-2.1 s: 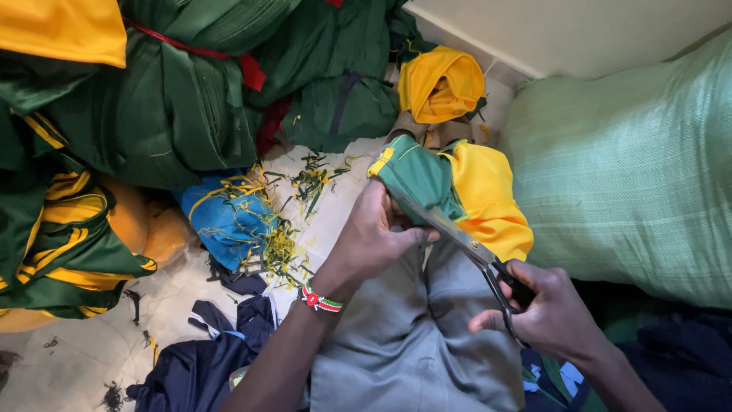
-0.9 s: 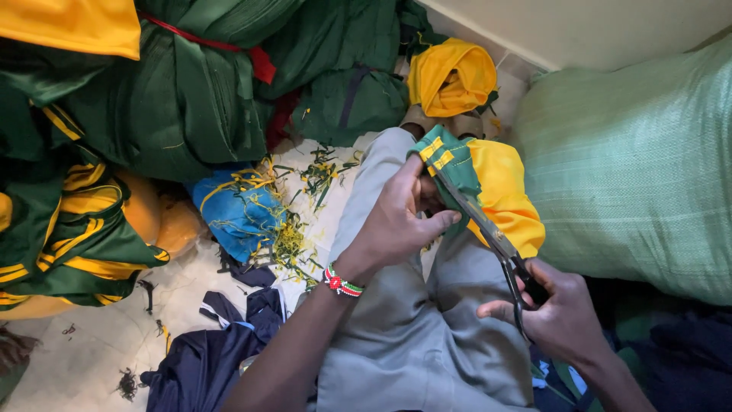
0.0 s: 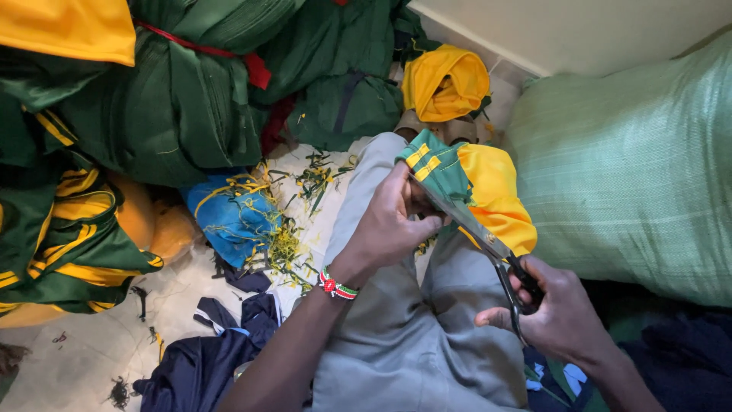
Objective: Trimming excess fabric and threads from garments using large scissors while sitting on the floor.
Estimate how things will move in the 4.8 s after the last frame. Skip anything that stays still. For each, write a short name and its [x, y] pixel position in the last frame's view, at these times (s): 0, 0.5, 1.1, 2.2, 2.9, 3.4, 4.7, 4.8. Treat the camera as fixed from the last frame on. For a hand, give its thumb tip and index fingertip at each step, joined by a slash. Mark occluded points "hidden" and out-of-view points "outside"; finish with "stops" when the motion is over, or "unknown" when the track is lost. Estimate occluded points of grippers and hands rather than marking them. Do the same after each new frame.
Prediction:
large black-handled scissors: [489, 241] [487, 239] [485, 243] [494, 249] [502, 257] [504, 260] stops
green and yellow garment: [475, 185] [479, 185] [478, 187] [481, 189] [481, 193] [483, 193] [490, 194] [489, 194]
left hand: [440, 223]/[441, 179] [447, 232]/[448, 177] [440, 226]/[441, 184] [458, 238]/[455, 198] [460, 243]/[459, 207] [465, 255]/[455, 227] [465, 249]/[470, 210] [468, 252]/[469, 214]
right hand: [477, 326]/[523, 302] [474, 324]/[523, 306] [476, 338]/[520, 310] [480, 334]/[529, 317] [491, 338]/[541, 318] [498, 335]/[544, 324] [493, 349]/[544, 336] [494, 347]/[545, 340]

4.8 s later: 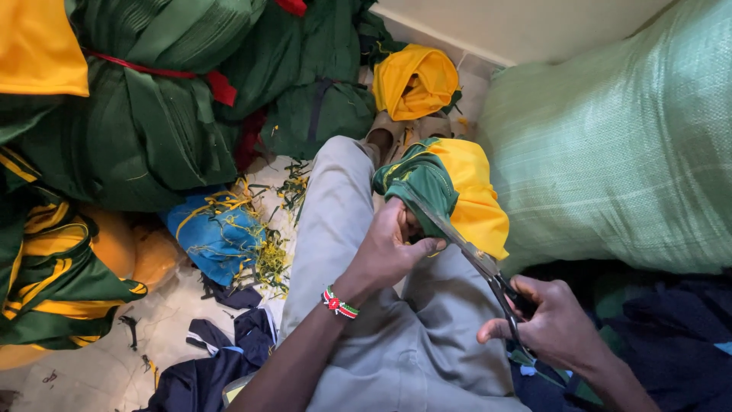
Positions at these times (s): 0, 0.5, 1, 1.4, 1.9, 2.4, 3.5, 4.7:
large black-handled scissors: [478, 256] [480, 255] [485, 253] [517, 211] [566, 226] [520, 191] [457, 231] [455, 224]
green and yellow garment: [453, 188] [453, 188] [454, 190] [460, 203] [485, 207] [465, 189] [421, 202] [422, 200]
left hand: [439, 247]/[436, 210] [432, 254]/[418, 229] [432, 259]/[424, 232] [483, 311]/[477, 283] [417, 180]/[405, 175] [403, 146]/[404, 144] [342, 220]/[347, 218] [291, 235]/[300, 214]
right hand: [477, 338]/[525, 325] [479, 337]/[526, 317] [487, 313]/[521, 309] [501, 259]/[509, 254] [558, 287]/[576, 291] [510, 249]/[531, 243] [506, 283]/[526, 265] [480, 283]/[507, 267]

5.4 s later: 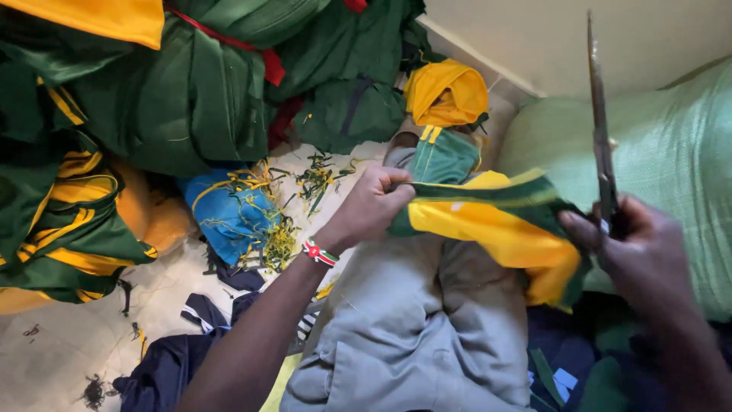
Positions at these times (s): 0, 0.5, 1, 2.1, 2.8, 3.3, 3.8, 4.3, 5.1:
large black-handled scissors: [604, 154] [492, 178] [508, 200] [524, 216] [515, 192] [534, 198] [547, 212] [599, 194] [718, 87]
green and yellow garment: [486, 212] [464, 206] [470, 206] [479, 208] [473, 202] [481, 204] [493, 248] [494, 263] [539, 132]
left hand: [405, 197]/[412, 207] [435, 184]/[453, 171] [438, 180]/[441, 179] [430, 179]/[431, 179] [391, 168]/[399, 161] [455, 224]/[455, 208] [470, 180]/[465, 174] [465, 194]/[459, 195] [493, 36]/outside
right hand: [566, 227]/[590, 234] [481, 233]/[502, 232] [504, 258]/[531, 257] [542, 271]/[574, 263] [539, 247]/[563, 240] [515, 233]/[526, 240] [521, 274]/[526, 271] [569, 240]/[579, 241] [640, 158]/[659, 147]

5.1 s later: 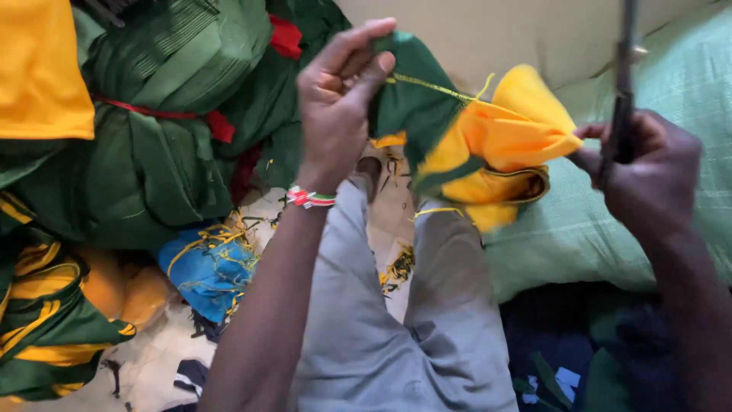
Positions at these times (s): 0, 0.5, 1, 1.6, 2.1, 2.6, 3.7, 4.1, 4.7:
large black-handled scissors: [624, 80] [452, 253] [448, 259] [422, 252] [406, 247] [407, 245] [504, 208] [546, 249] [418, 237]
green and yellow garment: [475, 143] [438, 214] [406, 218] [402, 212] [409, 212] [400, 216] [410, 214] [430, 215] [401, 217]
left hand: [392, 71]/[387, 30] [290, 256]/[287, 259] [336, 266]/[337, 266] [329, 264]/[331, 263] [321, 269]/[325, 269] [314, 282]/[316, 280] [300, 251]/[305, 263] [348, 224]/[359, 214] [320, 243]/[315, 224]
right hand: [570, 155]/[586, 143] [477, 312]/[466, 300] [484, 317]/[500, 300] [469, 279]/[483, 262] [455, 277]/[460, 262] [457, 280]/[466, 255] [503, 250]/[520, 254] [547, 304]/[567, 295] [467, 288]/[471, 275]

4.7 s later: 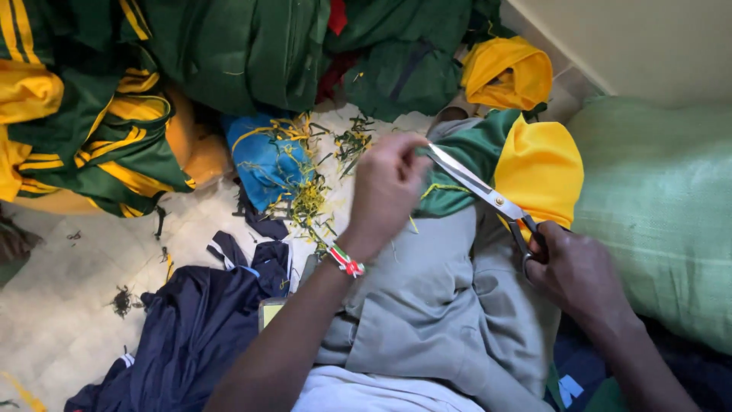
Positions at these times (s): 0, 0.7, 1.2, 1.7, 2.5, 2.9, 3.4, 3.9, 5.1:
large black-handled scissors: [500, 203] [519, 240] [524, 240] [486, 219] [527, 237] [508, 228] [520, 216] [520, 223] [518, 240]
left hand: [419, 168]/[421, 147] [415, 195]/[420, 195] [415, 194]/[418, 193] [413, 202]/[423, 199] [416, 199]/[420, 197] [418, 200]/[422, 197] [384, 182]/[387, 179] [420, 201]/[435, 190] [423, 183]/[427, 180]
right hand: [536, 266]/[544, 256] [551, 298]/[585, 294] [543, 301]/[599, 306] [507, 275]/[547, 254] [589, 306]/[607, 290] [532, 278]/[588, 270] [542, 275]/[580, 277] [550, 284]/[576, 284] [524, 311]/[584, 312]

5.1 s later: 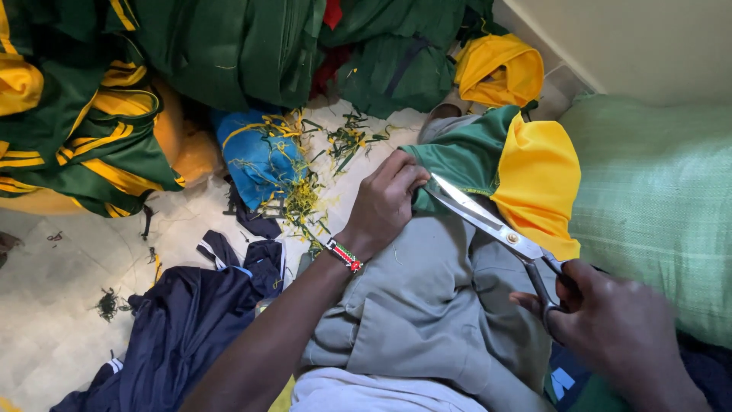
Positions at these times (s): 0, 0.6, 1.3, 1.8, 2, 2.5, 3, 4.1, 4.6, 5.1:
large black-handled scissors: [512, 238] [513, 229] [515, 224] [547, 220] [528, 176] [535, 117] [516, 120] [508, 175] [523, 213] [539, 218]
green and yellow garment: [503, 172] [508, 172] [511, 174] [512, 173] [508, 169] [524, 165] [525, 163] [524, 165] [521, 165] [518, 164]
left hand: [420, 180]/[425, 176] [423, 182]/[438, 171] [428, 168]/[433, 164] [382, 174]/[375, 180] [452, 219]/[447, 207] [448, 187]/[462, 142] [462, 170]/[477, 160] [448, 155]/[452, 162] [444, 163]/[454, 160] [444, 168]/[448, 168]
right hand: [518, 309]/[576, 309] [514, 291]/[571, 300] [545, 295]/[569, 293] [541, 285]/[584, 302] [504, 246]/[520, 246] [484, 184]/[505, 189] [475, 168]/[489, 171] [523, 230]/[540, 227] [569, 272]/[582, 256] [571, 284]/[584, 277]

